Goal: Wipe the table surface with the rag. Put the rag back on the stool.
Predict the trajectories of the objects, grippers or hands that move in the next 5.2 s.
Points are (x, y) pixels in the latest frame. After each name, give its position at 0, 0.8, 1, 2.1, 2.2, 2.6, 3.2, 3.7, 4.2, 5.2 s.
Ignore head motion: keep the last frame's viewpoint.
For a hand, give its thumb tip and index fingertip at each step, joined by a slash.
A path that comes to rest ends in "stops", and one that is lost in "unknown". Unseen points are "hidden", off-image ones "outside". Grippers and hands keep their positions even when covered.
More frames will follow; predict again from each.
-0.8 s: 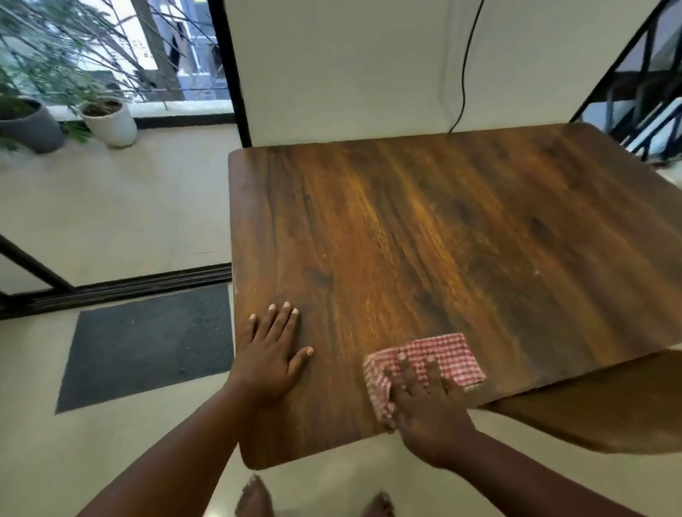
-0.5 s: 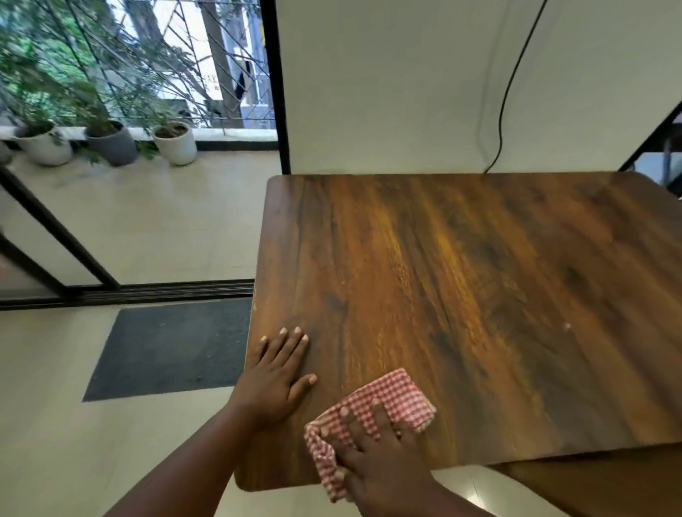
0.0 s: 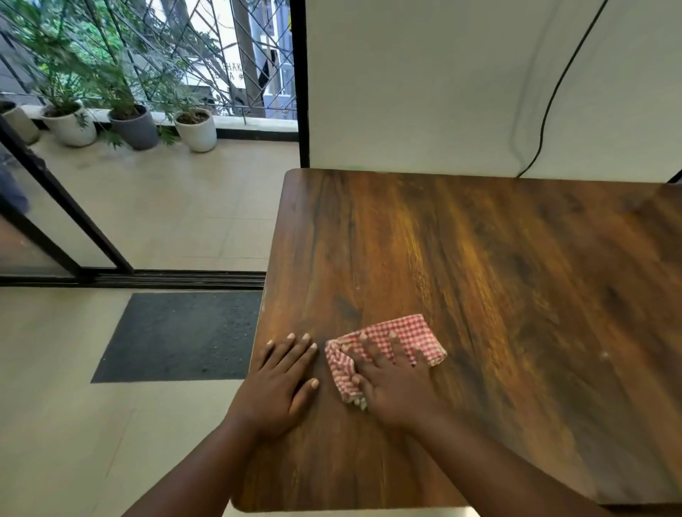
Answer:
red and white checkered rag: (384, 350) (328, 259) (310, 258) (347, 460) (373, 462) (426, 473) (448, 490) outside outside outside
left hand: (315, 378)/(314, 339) (315, 373)/(315, 338) (314, 373)/(314, 339) (340, 410)/(319, 362) (352, 417)/(330, 365) (377, 455)/(356, 396) outside outside outside outside
right hand: (355, 374)/(347, 341) (295, 272)/(296, 251) (275, 272)/(274, 251) outside/(293, 481) outside/(322, 478) outside/(394, 455) outside/(418, 486) outside outside outside

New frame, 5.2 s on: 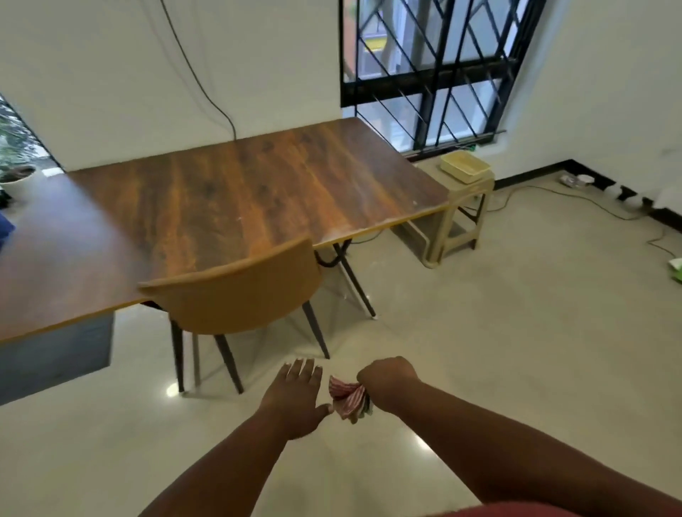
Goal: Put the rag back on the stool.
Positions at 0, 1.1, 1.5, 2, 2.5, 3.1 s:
red and white checkered rag: (354, 398) (500, 268) (524, 236) (526, 174) (495, 152) (481, 133)
left hand: (333, 399)/(320, 358) (491, 258)/(485, 233) (526, 232)/(517, 204) (522, 175)/(516, 167) (490, 153)/(487, 151) (469, 128)/(466, 126)
right hand: (376, 384)/(371, 385) (519, 262)/(509, 262) (522, 227)/(516, 226) (529, 168)/(521, 159) (500, 150)/(491, 130) (492, 135)/(491, 136)

